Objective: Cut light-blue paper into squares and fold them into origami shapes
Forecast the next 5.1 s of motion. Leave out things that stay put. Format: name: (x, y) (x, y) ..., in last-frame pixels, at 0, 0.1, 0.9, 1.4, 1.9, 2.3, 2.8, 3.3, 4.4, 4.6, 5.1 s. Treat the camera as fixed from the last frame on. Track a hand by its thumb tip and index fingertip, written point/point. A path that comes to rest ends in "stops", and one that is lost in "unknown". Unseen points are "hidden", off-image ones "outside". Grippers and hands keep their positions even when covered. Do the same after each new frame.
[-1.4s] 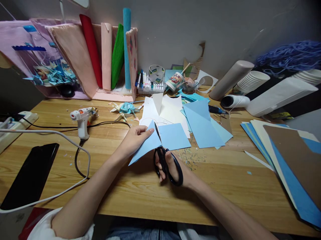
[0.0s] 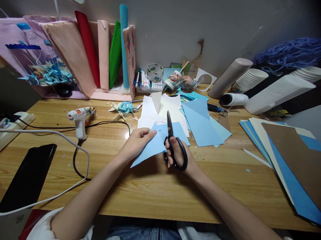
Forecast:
black-handled scissors: (172, 141) (180, 133) (189, 126) stops
folded light-blue paper square: (152, 145) (153, 145) (159, 135) (157, 137) (160, 135) (161, 135) (157, 135) (157, 133) (155, 133) (156, 134) (162, 137)
left hand: (157, 132)/(152, 142) (155, 131)/(149, 140) (156, 132)/(153, 129) (155, 133)/(154, 131) (169, 144)/(162, 127) (163, 137)/(161, 124) (152, 130)/(153, 128) (153, 132)/(154, 127) (151, 128)/(154, 130) (155, 132)/(155, 130) (162, 136)/(165, 137)
right hand: (169, 136)/(166, 147) (174, 130)/(174, 141) (172, 131)/(171, 130) (167, 136)/(163, 132) (169, 134)/(166, 133) (170, 134)/(166, 132) (175, 139)/(167, 137) (170, 139)/(165, 137) (169, 145)/(160, 140) (174, 142)/(162, 138) (170, 135)/(170, 138)

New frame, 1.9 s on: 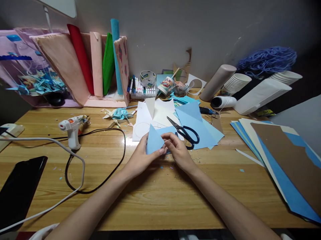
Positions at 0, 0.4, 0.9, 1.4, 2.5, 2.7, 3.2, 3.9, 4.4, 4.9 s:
left hand: (164, 149)/(158, 133) (158, 143)/(156, 130) (148, 136)/(149, 134) (149, 138)/(149, 133) (146, 135)/(149, 136) (150, 138)/(150, 135) (157, 142)/(161, 142) (158, 141)/(155, 137) (157, 141)/(155, 138) (154, 139)/(155, 139)
right hand: (164, 140)/(161, 138) (165, 140)/(161, 138) (170, 144)/(162, 143) (165, 144)/(160, 143) (165, 151)/(156, 146) (169, 147)/(157, 144) (165, 141)/(165, 144) (166, 139)/(167, 139) (166, 139)/(171, 142) (166, 139)/(172, 144)

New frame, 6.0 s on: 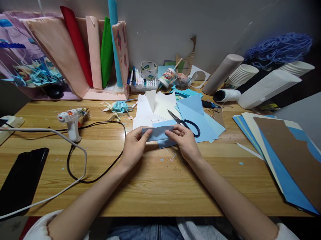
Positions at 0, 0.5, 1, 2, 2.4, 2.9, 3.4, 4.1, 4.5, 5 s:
folded light-blue paper square: (158, 133) (155, 132) (160, 147) (156, 142) (155, 143) (157, 145) (160, 145) (157, 140) (159, 138) (162, 135)
left hand: (153, 130)/(155, 131) (149, 128)/(150, 130) (164, 144)/(163, 145) (156, 133)/(156, 140) (154, 134)/(152, 144) (156, 135)/(151, 147) (166, 146)/(165, 144) (160, 140)/(157, 139) (162, 142)/(158, 143) (167, 147)/(163, 146)
right hand: (166, 132)/(167, 130) (162, 136)/(165, 123) (164, 135)/(166, 123) (160, 136)/(162, 133) (159, 138)/(161, 134) (163, 134)/(164, 137) (166, 131)/(166, 138) (160, 136)/(166, 139) (162, 133)/(168, 139) (165, 130)/(171, 137)

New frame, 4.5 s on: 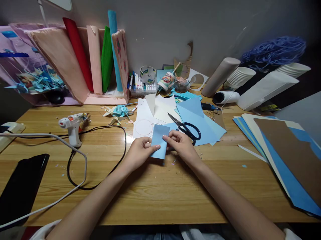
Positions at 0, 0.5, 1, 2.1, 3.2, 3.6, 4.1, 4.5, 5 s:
folded light-blue paper square: (160, 141) (163, 139) (161, 136) (160, 149) (161, 151) (160, 148) (163, 146) (163, 144) (160, 147)
left hand: (162, 146)/(159, 146) (168, 151)/(164, 150) (166, 144)/(164, 148) (160, 142)/(159, 143) (160, 142)/(157, 143) (159, 142)/(158, 143) (154, 140)/(154, 140) (156, 137)/(155, 135) (157, 140)/(157, 140)
right hand: (163, 137)/(169, 142) (166, 133)/(172, 141) (165, 134)/(169, 143) (162, 142)/(160, 146) (161, 141)/(160, 142) (161, 143)/(161, 145) (165, 139)/(165, 140) (166, 136)/(167, 137) (165, 141)/(167, 144)

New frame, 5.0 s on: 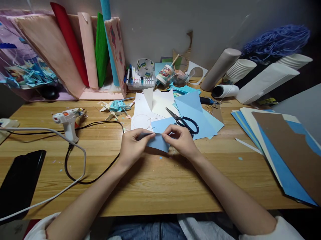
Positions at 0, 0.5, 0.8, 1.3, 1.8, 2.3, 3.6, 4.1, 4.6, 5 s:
folded light-blue paper square: (157, 141) (149, 131) (154, 131) (155, 134) (155, 136) (149, 138) (157, 133) (156, 133) (156, 134) (159, 136)
left hand: (154, 134)/(155, 135) (144, 124)/(143, 125) (154, 138)/(150, 121) (160, 143)/(155, 127) (148, 129)/(151, 133) (153, 133)/(152, 130) (157, 133)/(152, 132) (154, 131)/(152, 132) (155, 131)/(152, 133) (157, 136)/(151, 139)
right hand: (163, 135)/(165, 139) (164, 130)/(164, 131) (160, 132)/(167, 136) (161, 135)/(163, 134) (166, 131)/(170, 132) (169, 137)/(159, 127) (160, 133)/(163, 136) (160, 134)/(163, 136) (166, 127)/(170, 124) (167, 126)/(168, 128)

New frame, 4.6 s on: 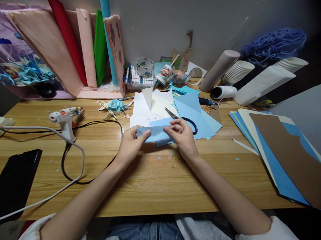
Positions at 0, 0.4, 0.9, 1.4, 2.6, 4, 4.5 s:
folded light-blue paper square: (155, 134) (157, 136) (156, 142) (155, 141) (154, 138) (154, 138) (151, 136)
left hand: (153, 131)/(150, 133) (155, 136)/(150, 139) (159, 141)/(159, 150) (158, 139)/(159, 148) (156, 134)/(157, 141) (153, 139)/(149, 147) (155, 133)/(155, 138)
right hand: (165, 127)/(169, 124) (166, 126)/(167, 128) (157, 138)/(158, 133) (155, 140)/(157, 142) (158, 142)/(160, 141) (162, 138)/(163, 141) (159, 134)/(159, 136)

